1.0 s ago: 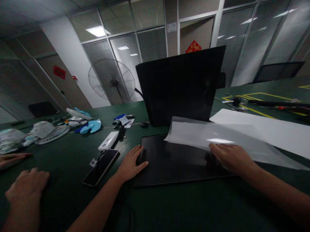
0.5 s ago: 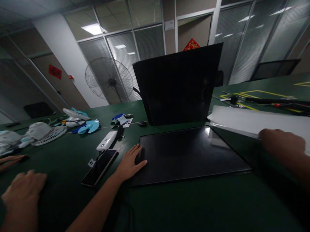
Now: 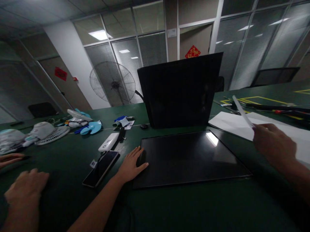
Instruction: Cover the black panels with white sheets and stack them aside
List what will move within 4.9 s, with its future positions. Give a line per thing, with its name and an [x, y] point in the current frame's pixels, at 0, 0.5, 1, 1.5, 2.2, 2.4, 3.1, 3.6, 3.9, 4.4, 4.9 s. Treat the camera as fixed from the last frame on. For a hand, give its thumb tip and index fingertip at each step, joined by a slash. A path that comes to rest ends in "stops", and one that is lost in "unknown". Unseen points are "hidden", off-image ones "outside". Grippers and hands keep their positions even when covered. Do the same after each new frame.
glossy translucent sheet: [254, 127] [202, 158] [189, 158] [189, 158] [189, 158] [189, 158] hidden hidden hidden hidden hidden
frosted white sheet: [276, 135] [276, 135] [276, 135] [276, 135] [278, 139] [271, 140] [193, 156] [190, 159] stops
left hand: [148, 163]/[143, 149] [145, 158]/[143, 146] [148, 162]/[147, 155] [147, 162]/[148, 152] [147, 161]/[147, 152] [146, 161]/[147, 152] [142, 155]/[143, 148] [147, 162]/[145, 149] [145, 159]/[146, 151] stops
right hand: [256, 131]/[253, 127] [189, 188]/[182, 167] [210, 150]/[208, 147] [232, 139]/[230, 132] [250, 138]/[255, 139] [252, 135]/[252, 135] [200, 174]/[191, 169] [196, 186]/[183, 170] [197, 184]/[185, 166] [215, 146]/[210, 138] [249, 139]/[249, 142]

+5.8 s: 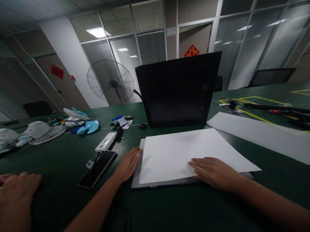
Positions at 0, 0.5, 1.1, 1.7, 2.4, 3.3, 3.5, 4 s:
opaque white sheet: [191, 155] [187, 158] [185, 159] [182, 160] [182, 160] hidden hidden hidden
frosted white sheet: [264, 134] [264, 134] [264, 134] [274, 143] [183, 156] stops
left hand: [139, 154]/[142, 151] [144, 160]/[142, 150] [145, 161]/[143, 150] [144, 161]/[143, 150] [143, 159]/[142, 151] [144, 163]/[143, 150] [145, 164]/[143, 150] [146, 165]/[143, 150]
right hand: [198, 177]/[190, 170] [197, 185]/[185, 175] [220, 143]/[218, 134] [243, 136]/[246, 140] [193, 185]/[182, 169] [198, 185]/[183, 173] [198, 183]/[182, 173] [217, 146]/[222, 146]

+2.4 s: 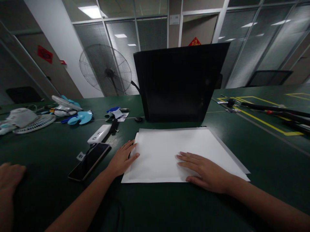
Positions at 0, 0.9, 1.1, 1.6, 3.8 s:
black flat panel: [183, 156] [183, 156] [183, 156] [180, 155] [283, 165]
frosted white sheet: [183, 153] [185, 155] [185, 155] [183, 155] [305, 153]
left hand: [139, 153]/[137, 145] [139, 158]/[139, 144] [140, 159]/[139, 144] [141, 160]/[138, 144] [246, 153]/[245, 151]
right hand: [189, 182]/[178, 165] [194, 181]/[179, 169] [193, 180]/[178, 170] [214, 143]/[218, 143] [302, 181]/[278, 157]

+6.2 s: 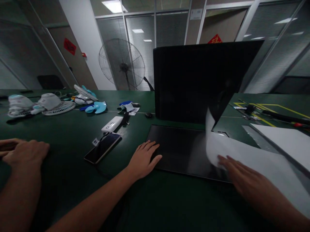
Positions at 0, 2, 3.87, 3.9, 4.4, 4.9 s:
frosted white sheet: hidden [285, 146] [285, 146] [285, 146] [253, 145] [234, 145]
opaque white sheet: [286, 143] [256, 156] [199, 153] stops
frosted white sheet: [247, 161] [192, 152] hidden hidden hidden hidden
left hand: [160, 156]/[159, 146] [153, 150]/[154, 145] [156, 163]/[157, 144] [157, 163]/[158, 144] [157, 175]/[161, 152] [158, 168]/[159, 146]
right hand: [234, 179]/[219, 163] [266, 200]/[246, 183] unknown

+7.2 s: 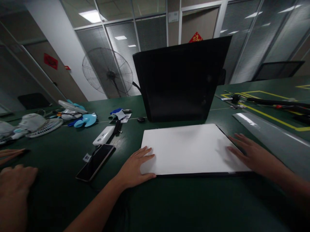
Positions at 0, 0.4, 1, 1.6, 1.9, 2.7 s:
glossy translucent sheet: [277, 139] [255, 143] [216, 152] [190, 149] stops
left hand: [156, 177]/[155, 155] [155, 178]/[155, 156] [155, 178]/[154, 158] [153, 176]/[147, 145] [149, 166]/[144, 143] [155, 175]/[148, 148]

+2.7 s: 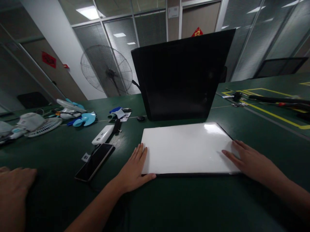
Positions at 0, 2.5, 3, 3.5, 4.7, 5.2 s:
black flat panel: [190, 150] [290, 156] [266, 158] [201, 158] [190, 155] [190, 155]
glossy translucent sheet: [189, 149] [302, 146] [305, 135] hidden [191, 154] [190, 154]
left hand: [154, 175]/[148, 147] [245, 144]/[246, 144] [230, 159]/[233, 155] [158, 182]/[173, 171] [151, 164]/[149, 150] [151, 164]/[149, 150]
right hand: [227, 162]/[225, 150] [295, 168]/[278, 158] [280, 139]/[267, 136] unknown

